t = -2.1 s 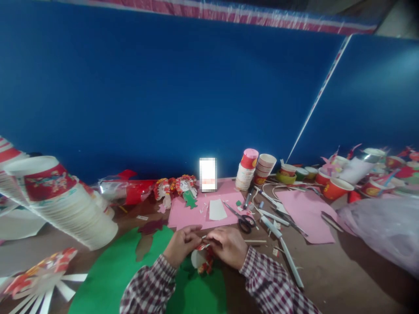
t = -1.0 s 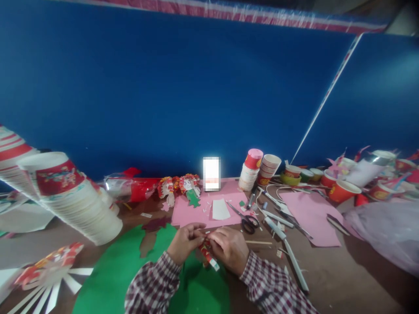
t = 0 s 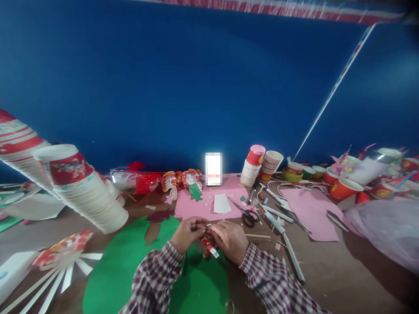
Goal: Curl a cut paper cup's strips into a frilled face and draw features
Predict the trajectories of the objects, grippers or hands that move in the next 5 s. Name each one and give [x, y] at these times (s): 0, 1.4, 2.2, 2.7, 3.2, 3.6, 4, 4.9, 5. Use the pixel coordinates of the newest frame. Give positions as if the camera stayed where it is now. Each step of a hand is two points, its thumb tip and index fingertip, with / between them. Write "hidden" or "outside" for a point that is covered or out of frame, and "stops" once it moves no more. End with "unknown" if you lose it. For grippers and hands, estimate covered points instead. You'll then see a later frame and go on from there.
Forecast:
red and white frilled cut paper cup: [208, 245] [211, 238] [210, 242] [209, 246] [213, 249] [212, 254] [211, 249] [210, 244] [210, 244]
left hand: [208, 229]/[208, 222] [208, 224]/[210, 216] [209, 228]/[210, 225] [211, 230]/[209, 230] [207, 238]/[214, 238] [208, 223]/[213, 239] [214, 235]/[213, 232] [210, 228]/[207, 228] [210, 228]/[207, 227]
right hand: [212, 231]/[209, 230] [215, 229]/[214, 220] [215, 229]/[217, 229] [219, 224]/[217, 215] [219, 224]/[217, 215] [217, 227]/[214, 219] [217, 228]/[213, 221] [214, 231]/[213, 227] [215, 230]/[213, 227]

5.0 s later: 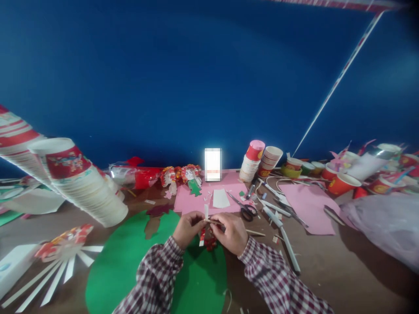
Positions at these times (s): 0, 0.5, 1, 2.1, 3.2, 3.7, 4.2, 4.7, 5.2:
red and white frilled cut paper cup: [208, 237] [206, 240] [207, 248] [207, 252] [203, 255] [204, 256] [203, 256] [205, 259] [206, 260]
left hand: [208, 222]/[206, 222] [207, 220]/[205, 222] [211, 229]/[209, 228] [212, 231]/[210, 231] [209, 222]/[210, 218] [208, 219]/[211, 219] [208, 221]/[211, 219] [209, 221]/[210, 225] [209, 219]/[209, 226]
right hand: [214, 224]/[211, 221] [214, 228]/[210, 220] [218, 219]/[217, 215] [220, 219]/[217, 217] [216, 219]/[215, 220] [216, 219]/[210, 216] [215, 220]/[210, 216] [215, 221]/[210, 218] [214, 222]/[209, 219]

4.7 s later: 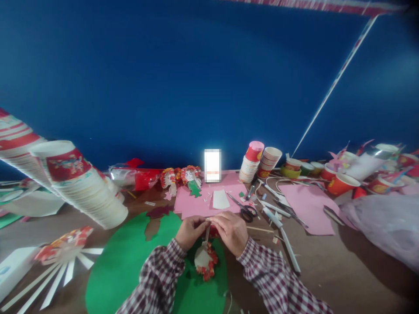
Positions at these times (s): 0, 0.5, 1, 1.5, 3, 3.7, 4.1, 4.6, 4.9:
red and white frilled cut paper cup: [206, 260] [206, 261] [207, 261] [207, 262] [207, 257] [205, 256] [205, 257] [207, 253] [205, 251]
left hand: [209, 222]/[210, 226] [209, 220]/[209, 227] [210, 222]/[210, 227] [211, 226]/[211, 227] [209, 222]/[209, 222] [210, 223]/[206, 209] [208, 219]/[206, 210] [208, 220]/[204, 209] [208, 222]/[203, 207]

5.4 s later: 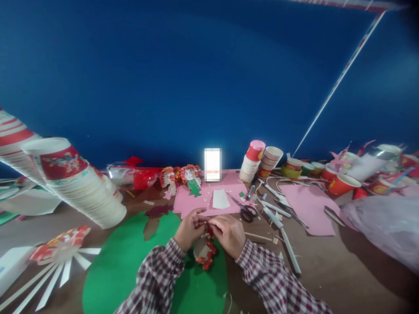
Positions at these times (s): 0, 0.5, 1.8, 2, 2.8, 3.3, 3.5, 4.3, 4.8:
red and white frilled cut paper cup: [204, 250] [205, 249] [207, 246] [207, 247] [207, 247] [207, 246] stops
left hand: [209, 227]/[207, 211] [209, 225]/[207, 211] [208, 224]/[204, 207] [210, 225]/[207, 209] [209, 220]/[207, 211] [209, 221]/[206, 212] [209, 223]/[207, 211] [208, 220]/[212, 221] [209, 222]/[212, 224]

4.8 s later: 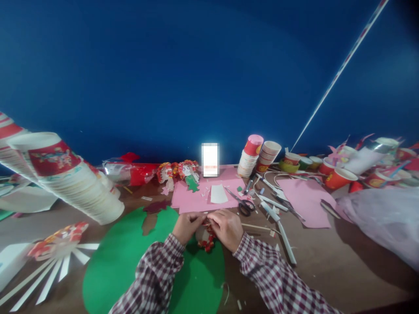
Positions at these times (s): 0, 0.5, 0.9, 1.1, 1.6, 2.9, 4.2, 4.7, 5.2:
red and white frilled cut paper cup: [205, 236] [205, 236] [205, 235] [205, 235] [204, 234] [204, 234] [207, 228] stops
thin wooden stick: [248, 226] [248, 226] [248, 230] [248, 230] [247, 231] [249, 235] hidden hidden hidden
left hand: [206, 216]/[210, 218] [206, 217]/[208, 221] [207, 217]/[208, 219] [206, 219]/[209, 219] [206, 221]/[208, 218] [207, 220]/[206, 214] [203, 217]/[205, 211] [201, 212]/[202, 207] [206, 217]/[204, 211]
right hand: [212, 219]/[207, 220] [210, 219]/[207, 219] [211, 220]/[207, 217] [213, 219]/[207, 216] [212, 220]/[207, 217] [211, 220]/[206, 211] unknown

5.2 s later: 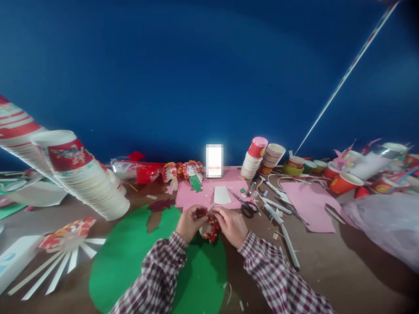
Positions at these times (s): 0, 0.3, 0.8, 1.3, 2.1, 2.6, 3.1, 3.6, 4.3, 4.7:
red and white frilled cut paper cup: [209, 229] [210, 230] [209, 229] [208, 231] [211, 233] [209, 236] [211, 241] [211, 247] [205, 250] [205, 249]
thin wooden stick: hidden hidden hidden hidden hidden [252, 235] [253, 234] [254, 232] [254, 229] [253, 226]
left hand: [209, 217]/[207, 211] [210, 216]/[207, 215] [208, 215]/[206, 214] [208, 214]/[206, 212] [210, 216]/[207, 217] [209, 216]/[207, 214] [213, 220]/[214, 223] [211, 218]/[211, 216] stops
right hand: [218, 214]/[213, 210] [212, 221]/[213, 209] [217, 219]/[214, 216] [213, 219]/[215, 205] [215, 220]/[213, 215] [211, 224]/[209, 219] [220, 212]/[215, 209] [216, 216]/[211, 214] stops

